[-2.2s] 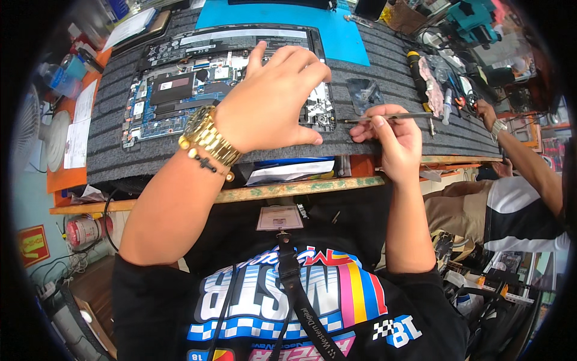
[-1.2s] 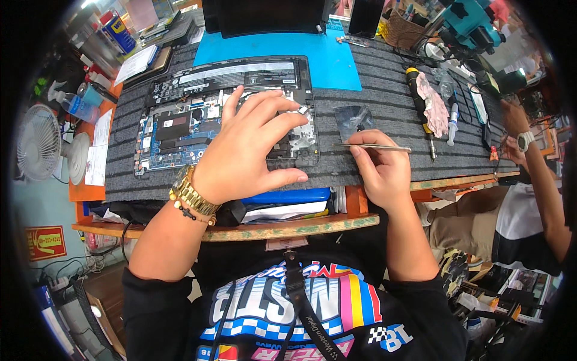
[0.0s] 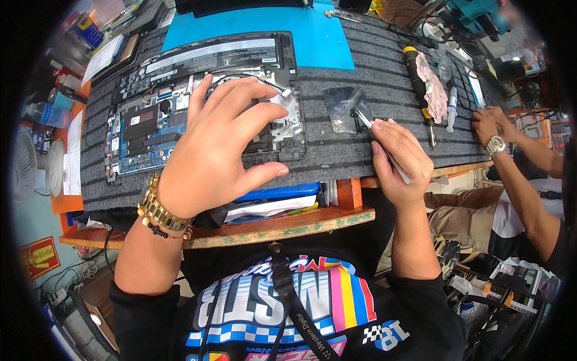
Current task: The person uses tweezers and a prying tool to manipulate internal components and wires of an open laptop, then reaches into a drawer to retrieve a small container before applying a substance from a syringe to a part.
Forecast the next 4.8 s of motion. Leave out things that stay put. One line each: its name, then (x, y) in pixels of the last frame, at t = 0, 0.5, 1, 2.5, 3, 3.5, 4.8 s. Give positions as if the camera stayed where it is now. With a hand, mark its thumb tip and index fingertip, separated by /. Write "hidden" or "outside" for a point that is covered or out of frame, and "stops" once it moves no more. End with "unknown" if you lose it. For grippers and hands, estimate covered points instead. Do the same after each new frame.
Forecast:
metal tweezers: (382, 146) (383, 145) (391, 139) (351, 154) (351, 155) (354, 154) (391, 134)
left hand: (276, 168)/(279, 115) (275, 167)/(279, 117) (274, 166)/(278, 116) (260, 158)/(275, 113) (259, 159)/(274, 113) (258, 159)/(273, 113) (262, 168)/(275, 120)
right hand: (378, 143)/(377, 129) (378, 143)/(376, 130) (385, 142)/(380, 127) (338, 157)/(336, 146) (337, 158)/(334, 147) (343, 156)/(341, 147) (390, 136)/(390, 127)

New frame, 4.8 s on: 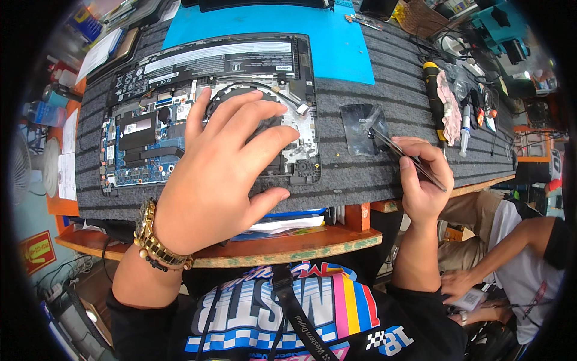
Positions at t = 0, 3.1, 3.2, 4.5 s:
metal tweezers: (406, 157) (375, 185) (377, 185) (458, 151)
left hand: (270, 189)/(288, 140) (269, 199)/(289, 141) (269, 199)/(289, 142) (439, 114)/(436, 121)
right hand: (404, 159)/(406, 149) (364, 190)/(367, 179) (367, 189)/(370, 178) (455, 136)/(458, 133)

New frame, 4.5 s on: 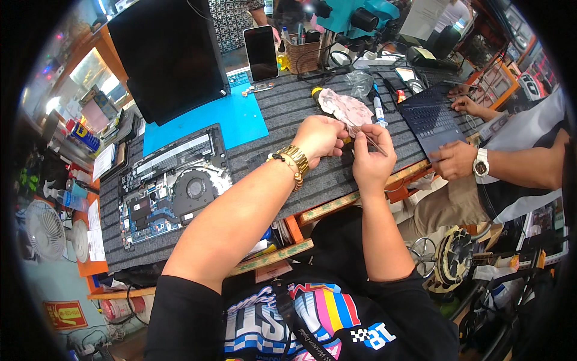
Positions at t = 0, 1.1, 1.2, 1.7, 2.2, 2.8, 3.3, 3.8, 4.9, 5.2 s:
metal tweezers: (371, 143) (383, 142) (383, 141) (395, 150) (357, 148) (291, 176) (287, 176) (286, 178) (255, 188) (255, 188)
left hand: (341, 124)/(345, 130) (356, 110)/(358, 128) (357, 109)/(359, 128) (347, 111)/(346, 128) (221, 160)/(212, 166) (201, 189)/(197, 191) (204, 192)/(198, 195) (205, 192)/(198, 195) (223, 223)/(211, 193) (223, 223)/(211, 193)
right hand: (361, 133)/(363, 128) (375, 136)/(378, 132) (376, 136)/(379, 132) (387, 140)/(390, 136) (351, 145)/(351, 136) (282, 183)/(277, 177) (278, 184)/(272, 179) (279, 186)/(272, 181) (252, 198)/(242, 196) (251, 200)/(241, 196)

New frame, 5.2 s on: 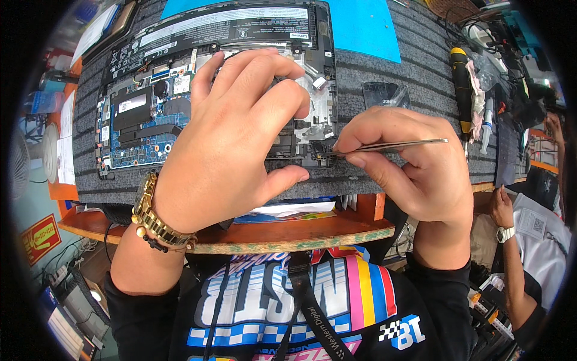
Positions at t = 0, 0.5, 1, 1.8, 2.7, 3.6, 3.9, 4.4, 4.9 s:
metal tweezers: (384, 145) (378, 150) (368, 146) (341, 119) (329, 110) (322, 107) (324, 106) (339, 104) (338, 105)
left hand: (285, 165)/(295, 115) (284, 165)/(295, 117) (283, 164)/(295, 115) (281, 164)/(297, 105) (282, 161)/(296, 93) (285, 159)/(303, 82) (286, 158)/(302, 81) (283, 159)/(292, 106) (284, 159)/(290, 108)
right hand: (363, 156)/(356, 147) (357, 160)/(349, 147) (351, 160)/(345, 150) (336, 140)/(332, 132) (332, 130)/(323, 120) (323, 134)/(317, 124) (325, 134)/(319, 125) (331, 134)/(327, 121) (332, 135)/(326, 121)

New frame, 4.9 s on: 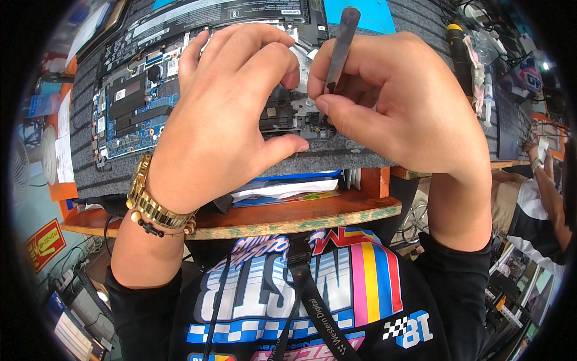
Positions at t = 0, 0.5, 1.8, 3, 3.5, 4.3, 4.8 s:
metal tweezers: (334, 72) (345, 84) (345, 92) (331, 85) (392, 93) (391, 111) (387, 104)
right hand: (329, 103)/(322, 89) (340, 106)/(333, 96) (338, 110)/(330, 102) (332, 107)/(341, 88) (368, 105)/(363, 91) (368, 123)/(361, 108) (360, 119)/(354, 111)

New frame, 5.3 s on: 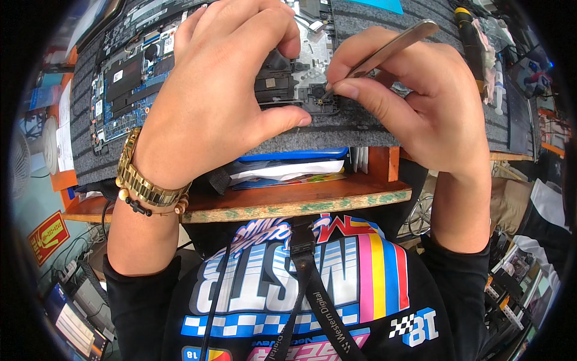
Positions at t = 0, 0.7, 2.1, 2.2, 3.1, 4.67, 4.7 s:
metal tweezers: (371, 61) (349, 84) (304, 67) (309, 62) (396, 75) (312, 65) (313, 65)
left hand: (291, 108)/(292, 49) (297, 102)/(287, 48) (302, 98)/(290, 47) (300, 98)/(291, 45) (291, 107)/(290, 50) (286, 105)/(309, 40) (286, 104)/(308, 41)
right hand: (348, 85)/(344, 77) (337, 101)/(338, 92) (321, 91)/(314, 86) (324, 89)/(314, 82) (371, 92)/(362, 76) (316, 90)/(298, 75) (317, 90)/(299, 74)

